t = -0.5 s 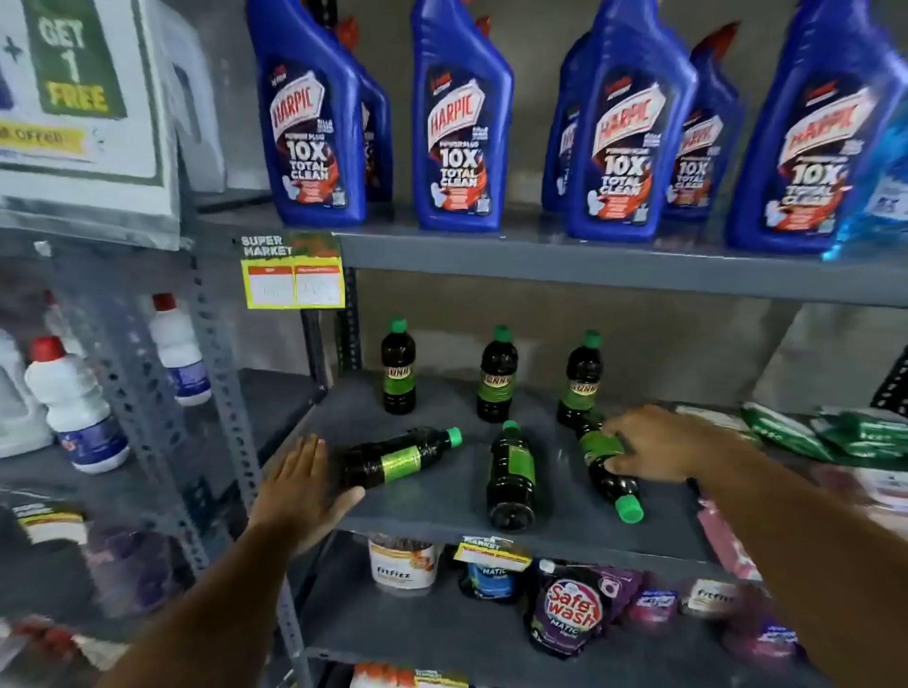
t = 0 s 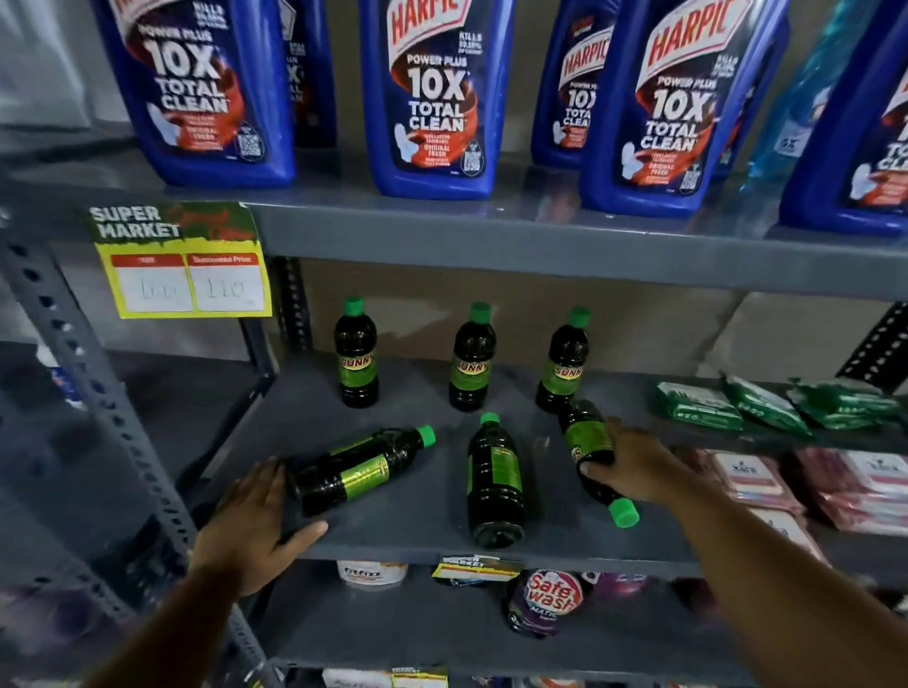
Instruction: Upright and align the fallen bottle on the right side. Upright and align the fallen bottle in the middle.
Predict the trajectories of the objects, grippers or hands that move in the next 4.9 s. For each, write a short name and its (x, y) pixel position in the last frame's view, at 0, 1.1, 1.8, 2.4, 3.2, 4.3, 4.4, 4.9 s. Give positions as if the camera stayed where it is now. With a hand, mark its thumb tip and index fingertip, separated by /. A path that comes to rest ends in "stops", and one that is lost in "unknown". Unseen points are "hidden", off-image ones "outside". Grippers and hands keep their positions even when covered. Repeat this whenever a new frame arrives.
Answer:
dark Sunny bottle with green cap: (594, 457) (588, 412) (599, 425) stops
dark Sunny bottle with green cap: (495, 481) (495, 481) (495, 481) (491, 481) (488, 427) stops
left hand: (321, 522)/(278, 475) (325, 519)/(278, 470) (326, 520)/(280, 464) (325, 520)/(281, 465) (324, 519)/(279, 458) (334, 556)/(279, 454) stops
right hand: (582, 471)/(600, 441) (571, 401)/(591, 376) (583, 414)/(593, 382) (462, 475)/(492, 471) (480, 472)/(501, 405) (459, 472)/(513, 419) (462, 467)/(515, 426) (366, 430)/(390, 452)

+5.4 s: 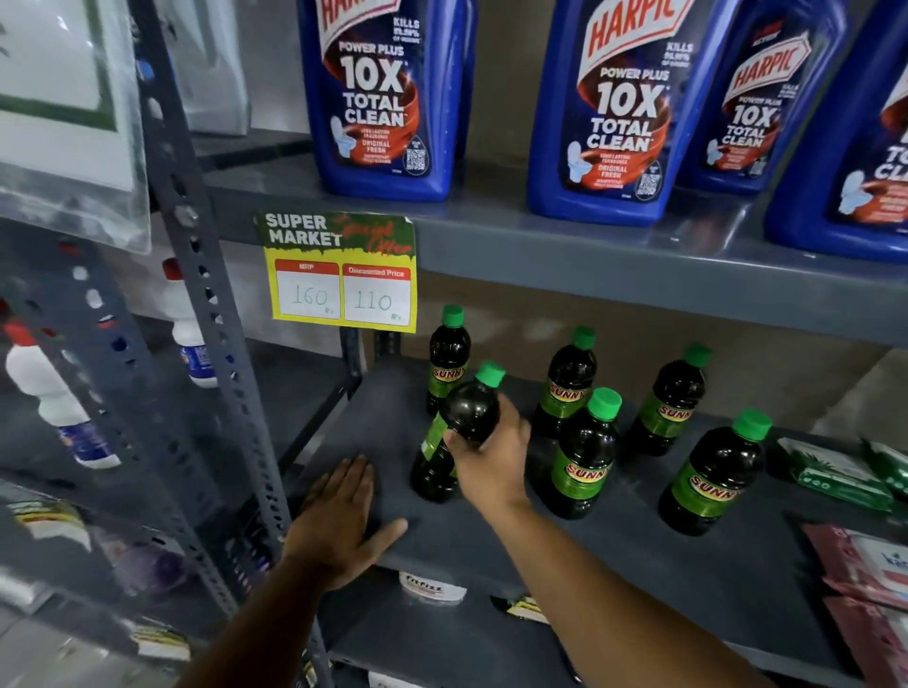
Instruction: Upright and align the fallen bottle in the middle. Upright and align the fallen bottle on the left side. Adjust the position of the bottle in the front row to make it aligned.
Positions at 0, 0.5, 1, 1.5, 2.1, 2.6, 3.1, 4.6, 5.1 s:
dark Sunny bottle with green cap: (585, 457) (585, 457) (585, 457) (585, 457) (585, 457) (585, 457) (583, 455) (571, 503) (571, 503)
dark Sunny bottle with green cap: (458, 431) (459, 436) (450, 435) (444, 434) (438, 451) (423, 484) stops
left hand: (402, 518)/(367, 460) (396, 507)/(365, 465) (396, 509)/(365, 461) (397, 508)/(367, 459) (382, 496)/(367, 462) stops
right hand: (444, 439)/(480, 400) (448, 479)/(471, 417) (431, 483)/(459, 421) (424, 485)/(454, 438) (425, 502)/(447, 453) (408, 537)/(433, 480) (557, 502)/(611, 466) (661, 508)/(729, 509) (664, 513)/(710, 490)

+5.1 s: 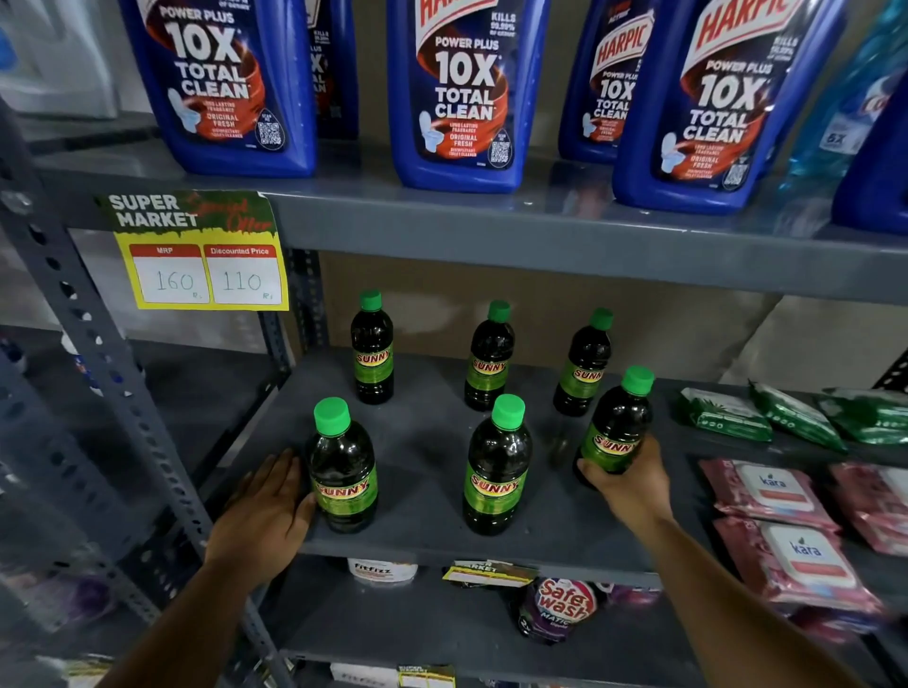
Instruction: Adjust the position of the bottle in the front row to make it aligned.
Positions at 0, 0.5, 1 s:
dark Sunny bottle with green cap: (617, 428) (626, 476) (627, 478)
right hand: (580, 467)/(619, 441) (584, 523)/(624, 487) (585, 528)/(624, 489)

